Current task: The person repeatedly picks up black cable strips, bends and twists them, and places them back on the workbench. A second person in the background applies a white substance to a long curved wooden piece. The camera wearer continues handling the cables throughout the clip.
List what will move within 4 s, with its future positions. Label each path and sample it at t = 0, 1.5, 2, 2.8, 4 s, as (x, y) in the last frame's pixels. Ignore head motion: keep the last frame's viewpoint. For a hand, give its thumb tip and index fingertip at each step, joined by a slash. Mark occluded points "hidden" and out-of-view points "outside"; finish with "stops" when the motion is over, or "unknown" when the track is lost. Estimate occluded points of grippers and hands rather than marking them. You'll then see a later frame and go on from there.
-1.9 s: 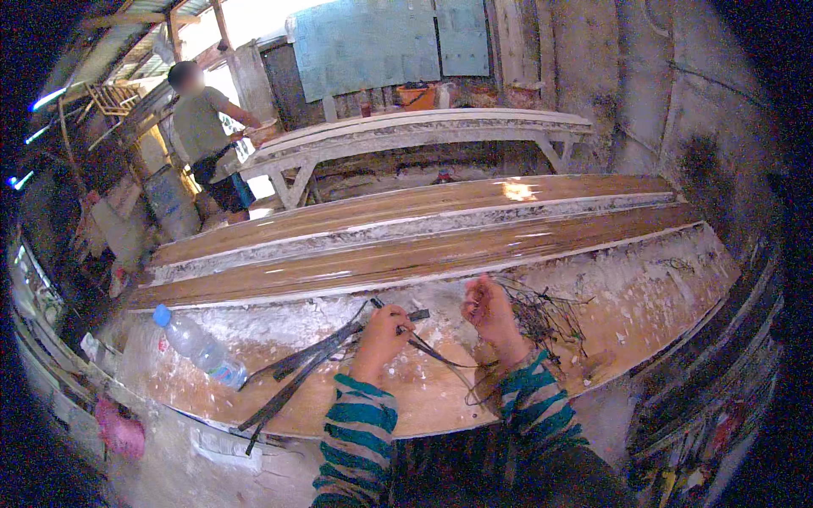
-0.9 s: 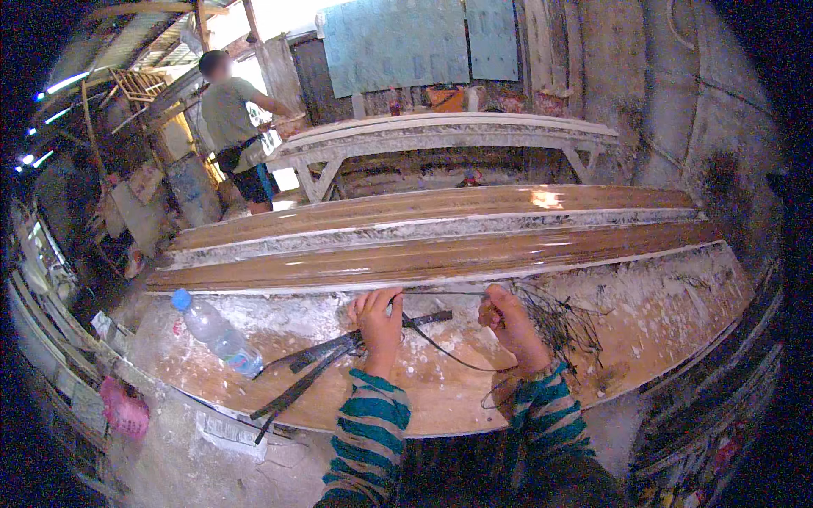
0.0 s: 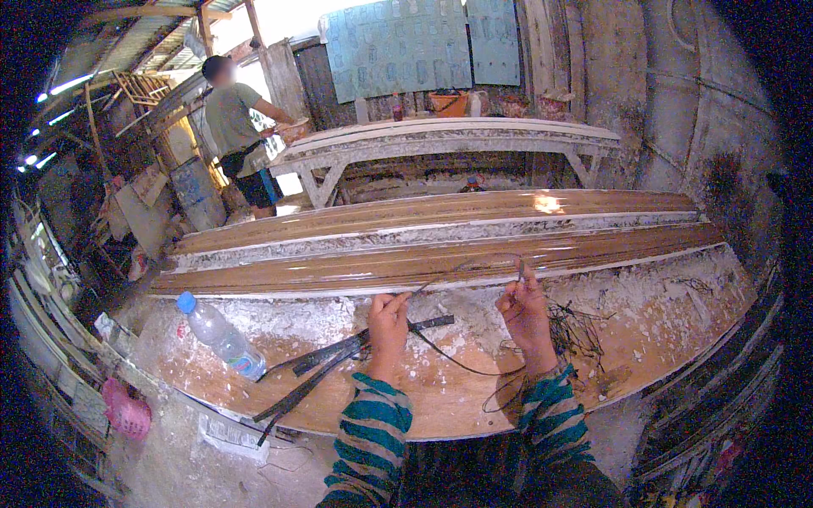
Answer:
thin black cable strip: (467, 260) (444, 286) (447, 300) (442, 291) (416, 291)
left hand: (406, 304)/(406, 296) (449, 319)/(452, 314) (451, 323)/(454, 318) (449, 321)/(450, 317) (435, 311)/(439, 308)
right hand: (520, 287)/(517, 265) (459, 328)/(460, 325) (460, 321)/(459, 314) (460, 325)/(460, 326) (456, 333)/(448, 321)

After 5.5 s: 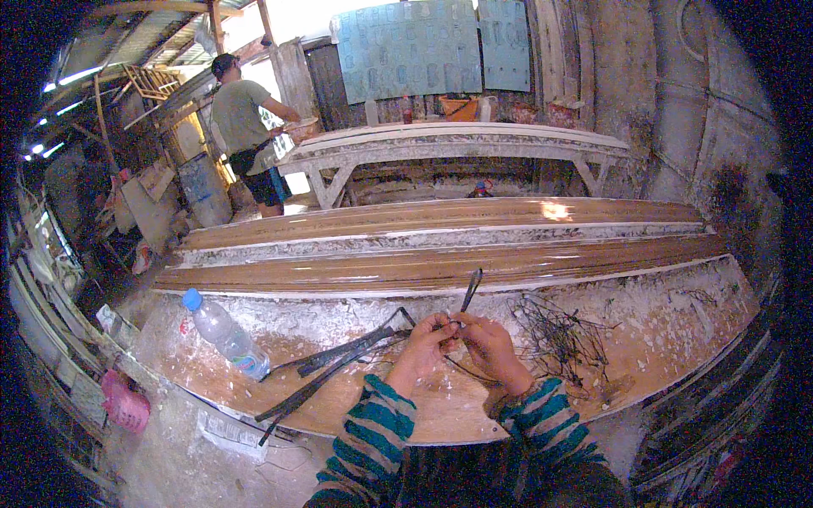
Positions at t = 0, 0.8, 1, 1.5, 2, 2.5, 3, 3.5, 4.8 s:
thin black cable strip: (470, 293) (472, 308) (461, 324) (463, 326) (459, 319) (464, 322) stops
left hand: (453, 324)/(447, 323) (456, 326)/(453, 317) (460, 328)/(456, 319) (462, 329)/(452, 314) (456, 325)/(448, 308) (461, 327)/(457, 312) (462, 326)/(459, 314) (466, 331)/(464, 320) (463, 328)/(454, 307)
right hand: (464, 339)/(459, 330) (467, 326)/(469, 324) (469, 324)/(471, 325) (470, 320)/(471, 321) (463, 329)/(468, 321) (470, 323)/(469, 322) (470, 326)/(470, 325) (473, 322)/(473, 323) (466, 330)/(463, 325)

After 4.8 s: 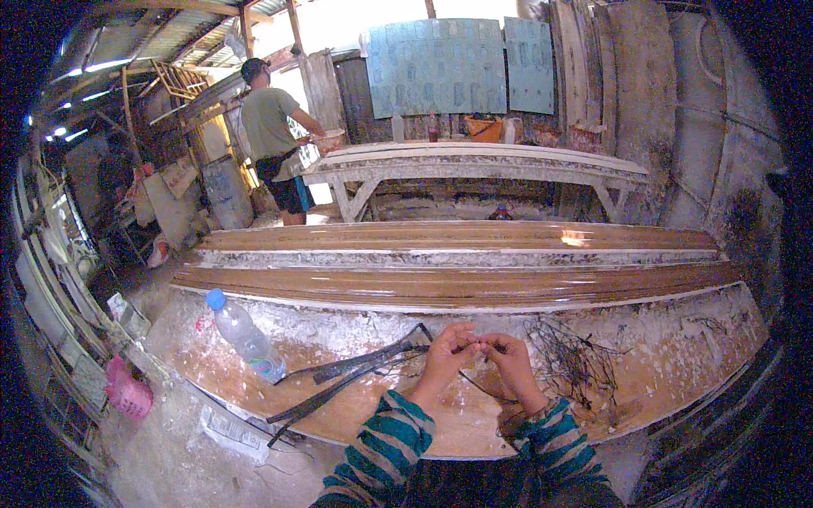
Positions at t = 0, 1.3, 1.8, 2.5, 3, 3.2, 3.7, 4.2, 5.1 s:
thin black cable strip: (480, 345) (475, 358) (476, 354) (479, 349) (479, 356) (474, 349) (473, 345) (500, 338) (473, 339)
left hand: (480, 347)/(472, 326) (475, 348)/(474, 342) (479, 347)/(477, 340) (477, 345)/(474, 342) (477, 343)/(473, 343) (467, 336)/(463, 336) (464, 332)/(459, 331) (488, 361)/(489, 341) (457, 334)/(457, 336)
right hand: (482, 348)/(480, 344) (484, 347)/(480, 345) (485, 346)/(482, 344) (484, 347)/(481, 343) (481, 346)/(478, 336) (481, 348)/(476, 338) (481, 349)/(485, 339) (499, 335)/(501, 333) (490, 346)/(494, 336)

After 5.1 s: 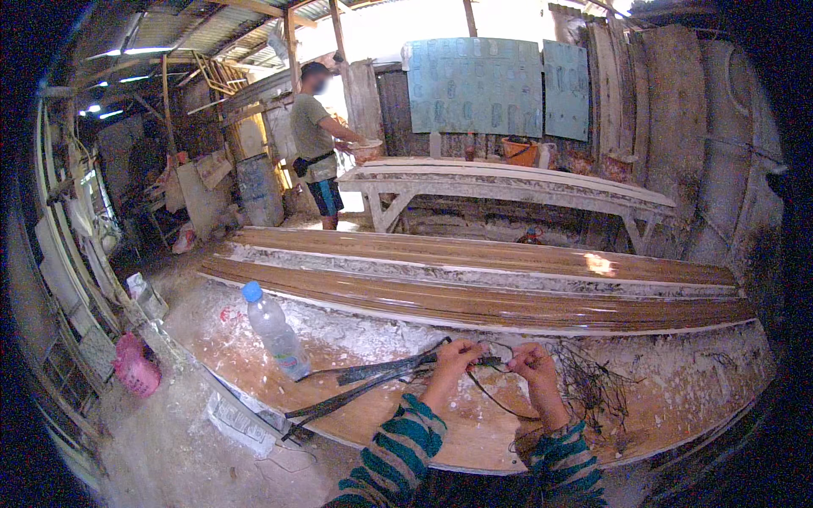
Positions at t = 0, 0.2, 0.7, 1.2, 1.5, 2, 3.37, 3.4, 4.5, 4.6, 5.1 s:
thin black cable strip: (497, 356) (511, 357) (514, 357) (481, 362) (475, 361) (487, 364) (511, 367) (510, 367) (466, 357) (466, 358) (480, 353)
left hand: (482, 350)/(481, 352) (502, 368)/(493, 371) (498, 370)/(491, 371) (467, 342)/(464, 342) (468, 342)/(467, 344) (477, 349)/(477, 349) (500, 385)/(499, 380) (498, 384)/(497, 379) (454, 340)/(453, 340) (455, 340)/(455, 339) (470, 345)/(467, 346)
right hand: (512, 364)/(517, 355) (520, 357)/(529, 345) (530, 356)/(530, 348) (496, 384)/(496, 379) (497, 388)/(491, 381) (496, 388)/(502, 383) (521, 352)/(521, 347) (521, 353)/(521, 348) (487, 381)/(481, 378) (485, 386)/(479, 381) (492, 369)/(496, 369)

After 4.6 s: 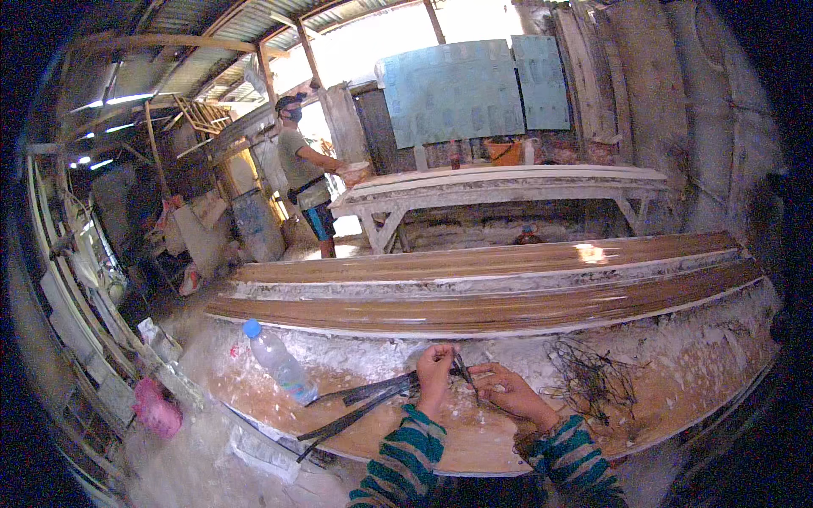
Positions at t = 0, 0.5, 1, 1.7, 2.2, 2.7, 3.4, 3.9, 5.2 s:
thin black cable strip: (464, 367) (476, 360) (499, 363) (457, 369) (492, 370) (504, 348) (509, 364) (498, 353) (506, 357)
left hand: (452, 350)/(452, 350) (467, 354)/(464, 355) (475, 374)/(475, 376) (446, 350)/(447, 348) (483, 381)/(477, 381) (485, 356)/(479, 359) (499, 371)/(494, 366) (478, 345)/(476, 348) (496, 363)/(482, 366)
right hand: (481, 392)/(476, 387) (490, 374)/(495, 374) (516, 357)/(521, 353) (471, 391)/(469, 388) (511, 357)/(514, 356) (520, 351)/(524, 345) (524, 358)/(530, 358) (518, 366)/(519, 364) (527, 354)/(532, 352)

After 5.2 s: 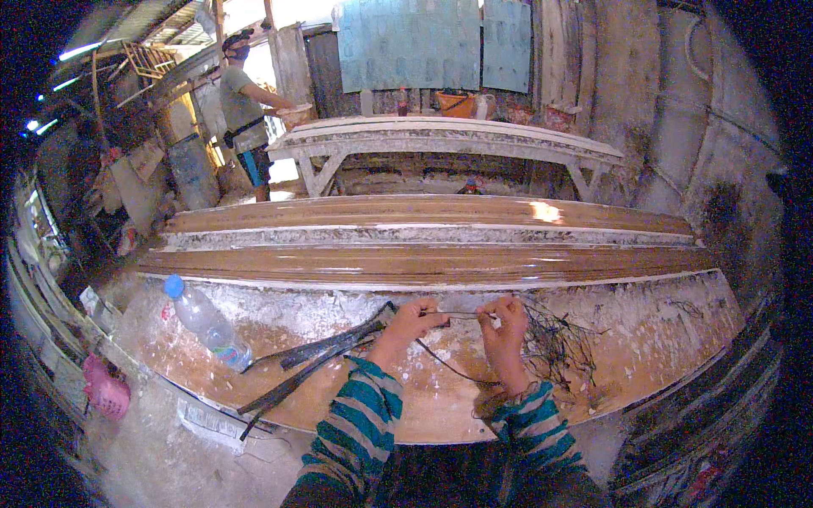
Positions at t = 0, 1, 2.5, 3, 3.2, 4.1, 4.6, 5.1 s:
thin black cable strip: (460, 314) (445, 314) (481, 322) (454, 303) (433, 311) (483, 324) (469, 307) (421, 315)
left hand: (449, 321)/(433, 324) (426, 298)/(422, 300) (474, 345)/(468, 344) (433, 306)/(426, 307) (417, 296)/(414, 295) (473, 337)/(465, 342) (448, 313)/(446, 318) (403, 284)/(405, 292)
right hand: (483, 311)/(489, 310) (465, 333)/(472, 328) (489, 302)/(491, 300) (480, 302)/(484, 296) (453, 334)/(452, 331) (497, 301)/(500, 298) (487, 302)/(491, 299) (446, 338)/(450, 340)

